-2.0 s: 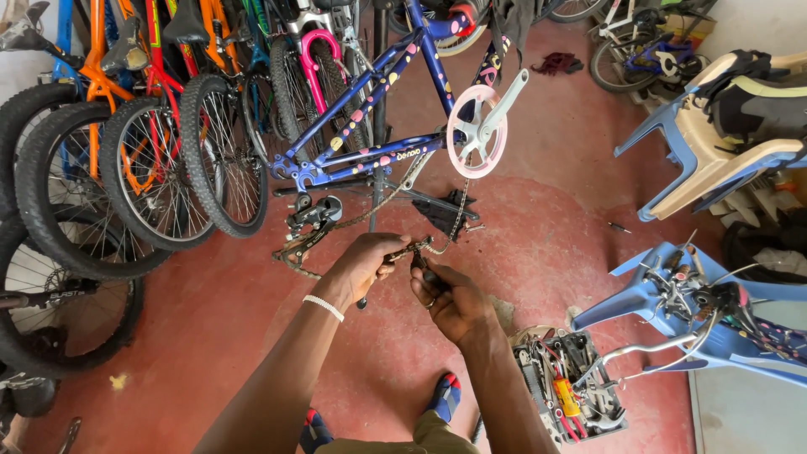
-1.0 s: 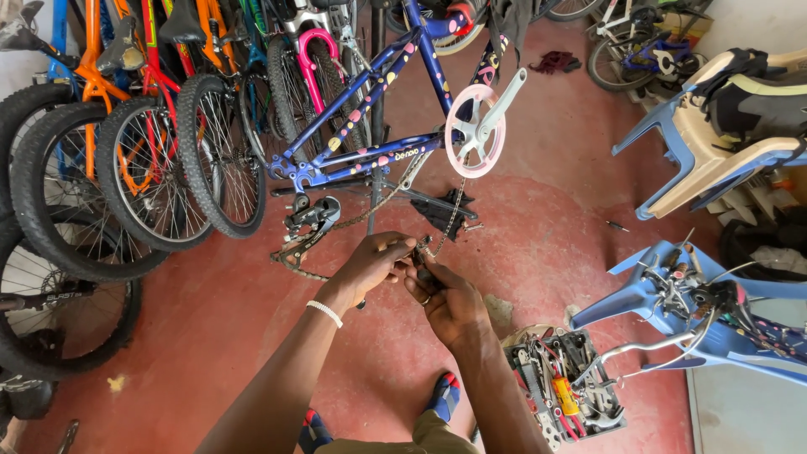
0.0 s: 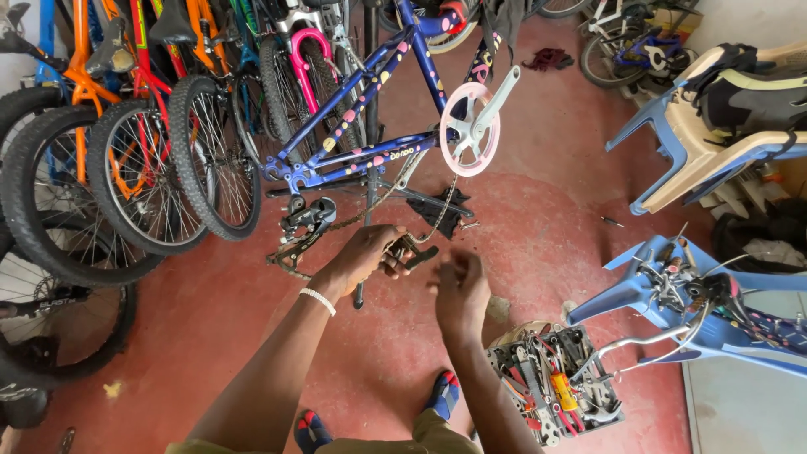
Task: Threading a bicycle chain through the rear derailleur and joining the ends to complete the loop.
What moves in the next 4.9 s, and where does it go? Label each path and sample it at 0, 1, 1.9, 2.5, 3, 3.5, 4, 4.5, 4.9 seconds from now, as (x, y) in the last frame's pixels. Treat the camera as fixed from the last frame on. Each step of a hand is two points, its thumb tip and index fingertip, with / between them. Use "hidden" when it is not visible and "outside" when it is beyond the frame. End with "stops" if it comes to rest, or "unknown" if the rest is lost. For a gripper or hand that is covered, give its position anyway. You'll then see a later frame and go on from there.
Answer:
metal bicycle chain: (401, 240) (392, 235) (392, 233) (380, 229) (388, 221) (389, 219) (380, 215) (375, 215) (370, 210)
black chain breaker tool: (414, 256) (415, 238) (405, 246) (407, 229) (405, 225) (409, 233) (403, 225) (400, 232) (397, 215)
left hand: (403, 229)/(411, 243) (396, 217)/(405, 224) (397, 222)/(403, 236) (382, 210)/(388, 208) (384, 205)/(393, 207) (388, 205)/(404, 218) (398, 210)/(401, 222) (398, 207)/(390, 228) (390, 198)/(387, 214)
right hand: (445, 259)/(451, 253) (443, 228)/(414, 263) (421, 256)/(411, 241) (415, 250)/(422, 242) (418, 233)/(416, 244) (428, 243)/(434, 228) (393, 235)/(408, 238) (415, 212)/(407, 235) (380, 229)/(403, 212)

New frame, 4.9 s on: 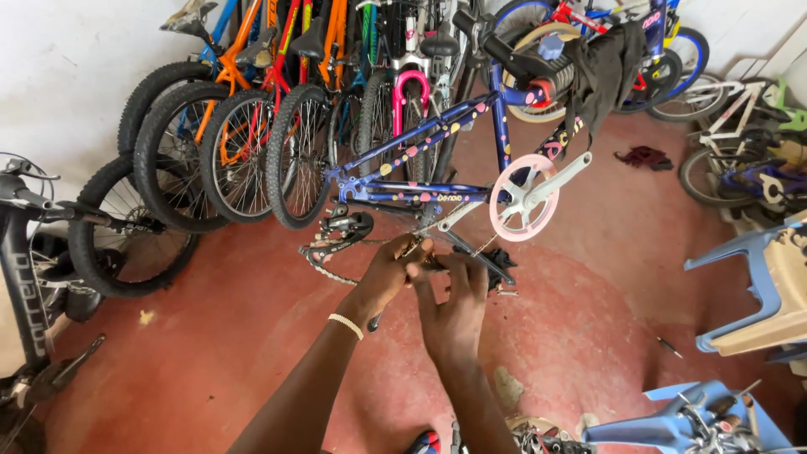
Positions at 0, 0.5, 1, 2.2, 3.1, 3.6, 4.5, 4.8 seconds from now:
metal bicycle chain: (410, 247) (407, 243) (399, 235) (411, 243) stops
black chain breaker tool: (430, 261) (430, 250) (418, 249) (432, 256) (428, 260) (430, 266) (430, 264) (431, 254)
left hand: (431, 243)/(424, 256) (419, 239)/(429, 252) (410, 243)/(421, 236) (422, 244)/(430, 238) stops
right hand: (409, 268)/(436, 260) (430, 257)/(445, 258) (431, 252)/(445, 248) (407, 261)/(440, 255) (397, 270)/(446, 247) (466, 253)/(456, 267) (469, 249)/(438, 267) (411, 254)/(443, 245)

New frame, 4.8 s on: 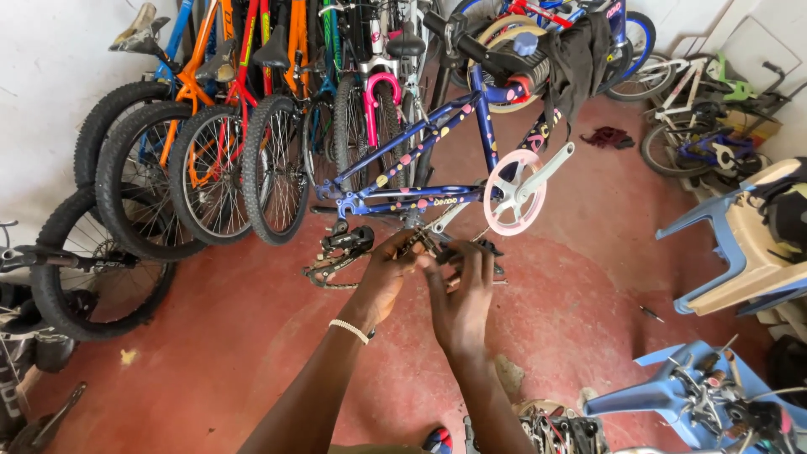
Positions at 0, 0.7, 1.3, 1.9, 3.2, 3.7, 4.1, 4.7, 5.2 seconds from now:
black chain breaker tool: (435, 252) (436, 257) (444, 261) (441, 256) (451, 258) (449, 259) (445, 248) (451, 262) (447, 246)
left hand: (420, 249)/(425, 233) (424, 244)/(433, 237) (430, 248)/(439, 242) (423, 242)/(431, 233) (435, 243)/(445, 241) (434, 246)/(442, 243) (431, 242)/(435, 235) (441, 256)/(447, 252) (430, 241)/(436, 238)
right hand: (420, 256)/(449, 243) (455, 246)/(448, 262) (475, 249)/(453, 270) (423, 271)/(457, 252) (470, 242)/(472, 257) (470, 248)/(461, 263) (439, 252)/(462, 252) (458, 260)/(459, 270) (455, 245)/(458, 247)

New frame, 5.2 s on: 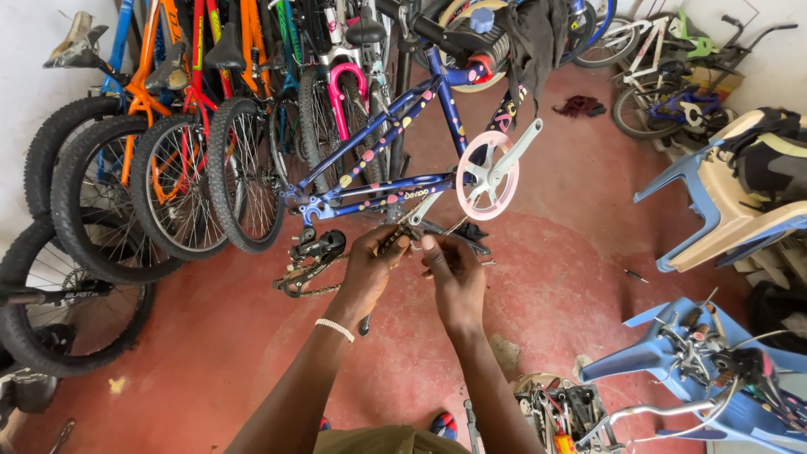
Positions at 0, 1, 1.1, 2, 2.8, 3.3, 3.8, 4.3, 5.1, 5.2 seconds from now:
metal bicycle chain: (391, 238) (383, 237) (384, 236) (395, 246) (388, 248) (387, 246) (386, 244) (385, 240) (389, 254) (390, 256)
black chain breaker tool: (421, 241) (413, 242) (414, 242) (427, 254) (417, 249) (422, 249) (420, 250) (421, 246) (421, 261) (422, 265)
left hand: (404, 238)/(411, 234) (397, 233)/(408, 226) (400, 232)/(409, 226) (409, 246)/(416, 241) (404, 246)/(407, 236) (402, 244)/(405, 233) (401, 241)/(405, 228) (399, 241)/(403, 228) (404, 252)/(409, 250) (405, 255)/(410, 254)
right hand: (426, 240)/(432, 242) (425, 231)/(415, 258) (428, 233)/(416, 254) (430, 264)/(427, 265) (421, 260)/(441, 251) (445, 248)/(439, 260) (437, 251)/(444, 240) (444, 248)/(445, 242) (413, 265)/(439, 250) (420, 271)/(420, 270)

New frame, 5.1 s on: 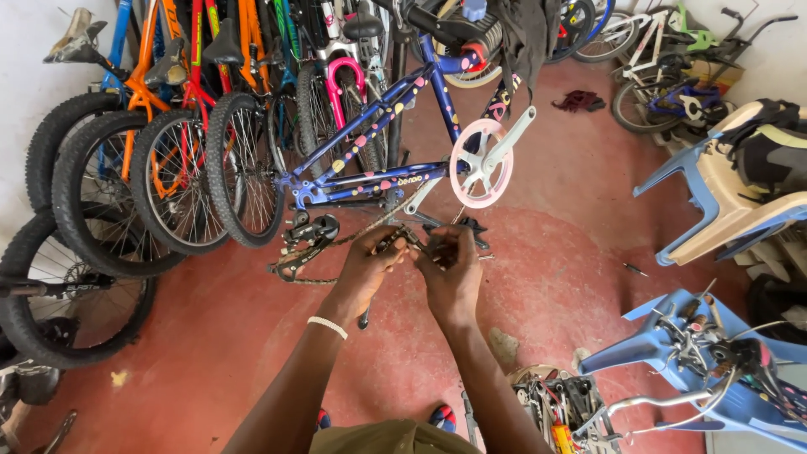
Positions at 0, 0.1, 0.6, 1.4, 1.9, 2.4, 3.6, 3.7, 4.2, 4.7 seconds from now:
metal bicycle chain: (387, 240) (389, 242) (388, 248) (397, 266) (398, 262) (395, 257) (397, 241) (400, 239) (409, 242) (414, 240)
black chain breaker tool: (419, 246) (419, 250) (410, 260) (413, 275) (412, 268) (400, 268) (416, 265) (417, 260) (426, 262) (426, 266)
left hand: (402, 238)/(408, 237) (404, 240)/(409, 240) (402, 246)/(408, 249) (396, 264)/(396, 268) (401, 263)/(393, 279) (402, 257)/(394, 280) (397, 233)/(401, 260) (400, 231)/(401, 260) (411, 233)/(410, 260) (414, 239)/(404, 262)
right hand: (410, 249)/(436, 234) (417, 256)/(416, 254) (428, 231)/(406, 265) (406, 277)/(413, 277) (410, 268)/(411, 279) (396, 273)/(398, 275) (436, 240)/(414, 277) (441, 229)/(401, 249) (476, 228)/(428, 235) (434, 223)/(422, 247)

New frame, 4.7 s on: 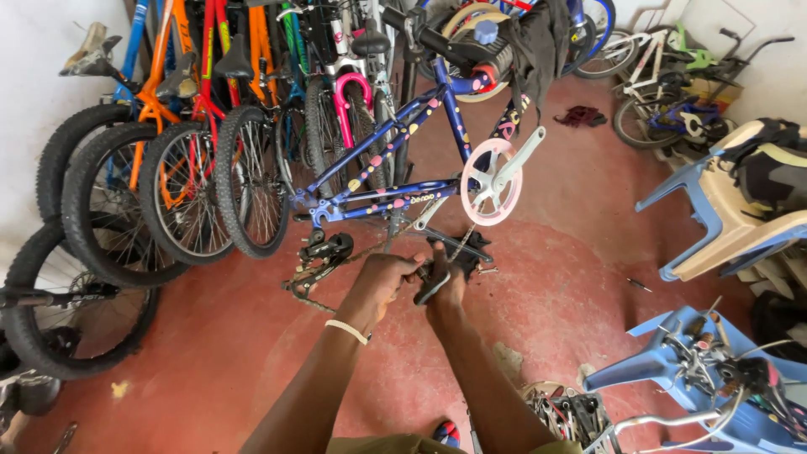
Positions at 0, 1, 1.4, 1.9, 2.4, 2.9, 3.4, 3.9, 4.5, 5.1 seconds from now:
metal bicycle chain: (421, 256) (409, 243) (420, 249) (414, 235) (412, 248) (422, 261) (421, 256) (415, 254) (422, 257) (419, 262)
black chain breaker tool: (431, 281) (464, 304) (458, 305) (443, 305) (454, 304) (460, 315) (464, 312) (454, 311) (457, 312) (472, 316)
left hand: (421, 255)/(411, 278) (396, 238)/(399, 254) (418, 240)/(422, 273) (406, 237)/(408, 239) (404, 241)/(404, 247) (415, 260)/(416, 268) (411, 256)/(413, 263) (407, 252)/(411, 255) (412, 257)/(410, 269) (412, 266)/(417, 271)
right hand: (440, 238)/(427, 262) (453, 250)/(445, 241) (425, 247)/(423, 264) (426, 235)/(418, 251) (421, 257)/(422, 248) (429, 268)/(429, 260) (434, 256)/(423, 253) (423, 263)/(425, 251) (428, 266)/(424, 257) (423, 259)/(424, 280)

